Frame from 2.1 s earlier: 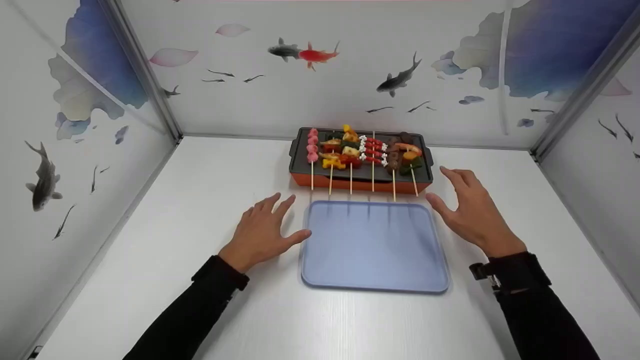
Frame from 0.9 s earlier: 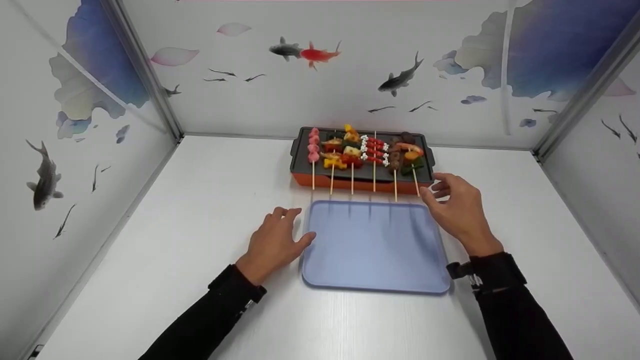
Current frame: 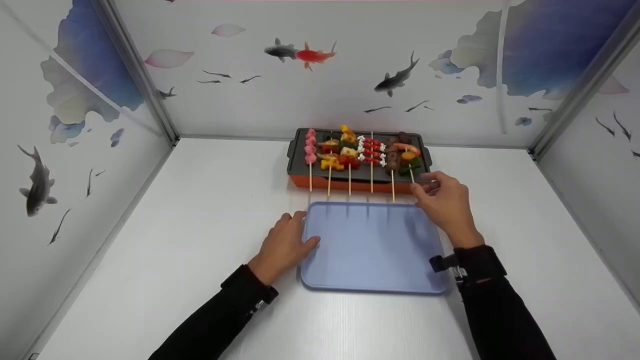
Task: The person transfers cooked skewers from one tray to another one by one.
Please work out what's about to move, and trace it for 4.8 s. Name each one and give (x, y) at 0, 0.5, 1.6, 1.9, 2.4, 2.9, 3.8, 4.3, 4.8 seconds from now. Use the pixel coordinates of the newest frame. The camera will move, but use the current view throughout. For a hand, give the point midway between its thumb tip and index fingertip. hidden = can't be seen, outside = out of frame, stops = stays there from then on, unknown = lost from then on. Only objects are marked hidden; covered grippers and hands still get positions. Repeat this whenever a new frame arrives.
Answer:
shrimp, mushroom and green pepper skewer: (408, 156) (408, 156) (408, 156) (408, 156) (409, 157) (409, 157) (420, 159) (422, 167) (425, 182)
left hand: (316, 227) (314, 232) (311, 234) (309, 238) (310, 237) (309, 234) (310, 228) stops
right hand: (420, 183) (416, 183) (415, 180) (414, 181) (415, 186) (418, 185) (427, 188) (427, 199) (431, 216)

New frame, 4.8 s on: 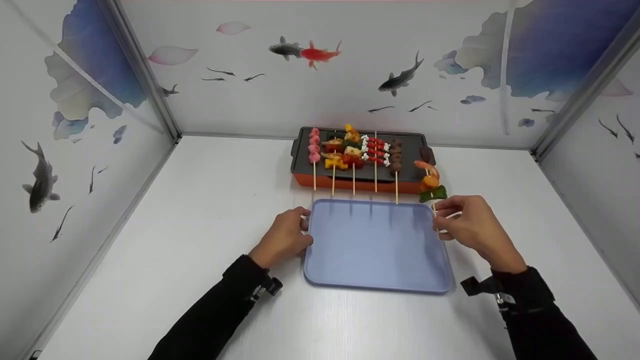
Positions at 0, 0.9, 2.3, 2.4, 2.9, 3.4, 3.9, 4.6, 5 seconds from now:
shrimp, mushroom and green pepper skewer: (430, 182) (427, 207) (403, 228) (400, 228) (381, 229) (365, 230) (352, 231) (341, 231) (333, 233)
right hand: (435, 216) (435, 244) (415, 264) (412, 264) (395, 265) (380, 267) (365, 268) (354, 268) (346, 269)

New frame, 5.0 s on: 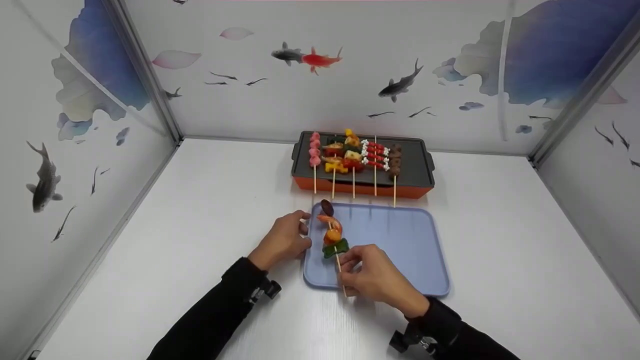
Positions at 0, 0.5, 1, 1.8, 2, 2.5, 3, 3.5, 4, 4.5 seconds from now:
shrimp, mushroom and green pepper skewer: (333, 236) (327, 239) (324, 240) stops
right hand: (346, 272) (339, 274) (330, 275) (321, 275) (323, 274) (332, 272) (341, 261) (348, 252) (352, 240) (360, 225)

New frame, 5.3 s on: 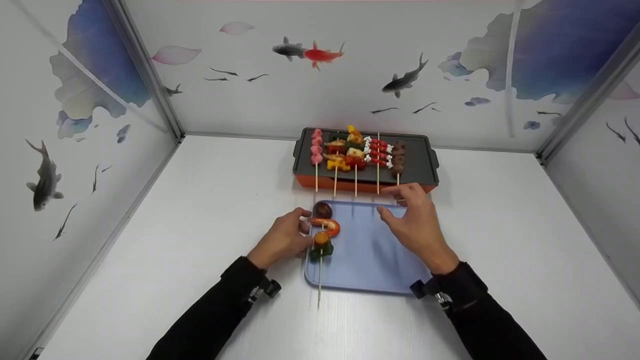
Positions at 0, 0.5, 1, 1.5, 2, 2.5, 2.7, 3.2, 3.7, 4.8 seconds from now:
right hand: (385, 202) (398, 192) (395, 191) (402, 191) (412, 193) (415, 196) (415, 197) (412, 198) stops

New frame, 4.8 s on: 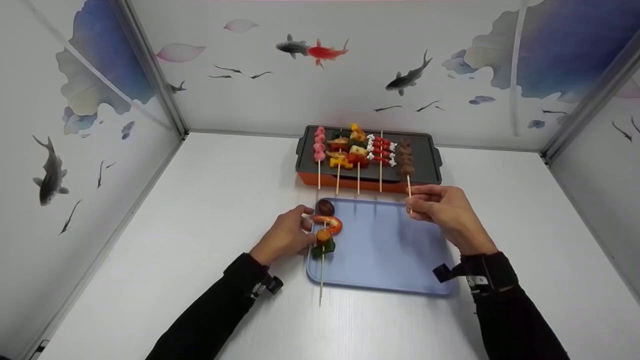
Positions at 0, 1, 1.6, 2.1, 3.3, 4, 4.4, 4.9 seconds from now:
brown meatball skewer: (407, 167) (409, 191) (403, 211) (398, 222) (363, 227) (350, 234) (348, 236) (345, 236)
right hand: (411, 199) (411, 230) (406, 251) (402, 263) (370, 268) (358, 273) (356, 275) (349, 275)

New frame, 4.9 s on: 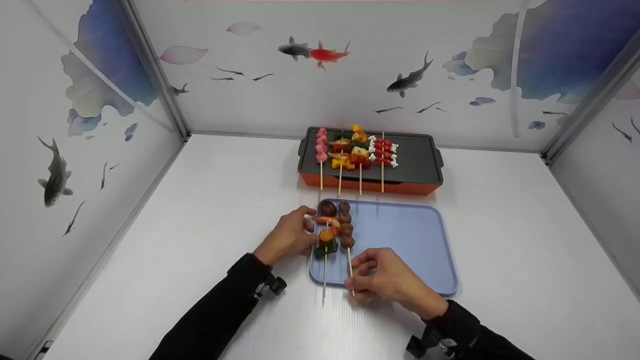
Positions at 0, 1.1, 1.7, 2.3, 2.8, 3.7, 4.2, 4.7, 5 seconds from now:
right hand: (352, 276) (356, 268) (368, 246) (385, 224) (395, 205) (389, 180) stops

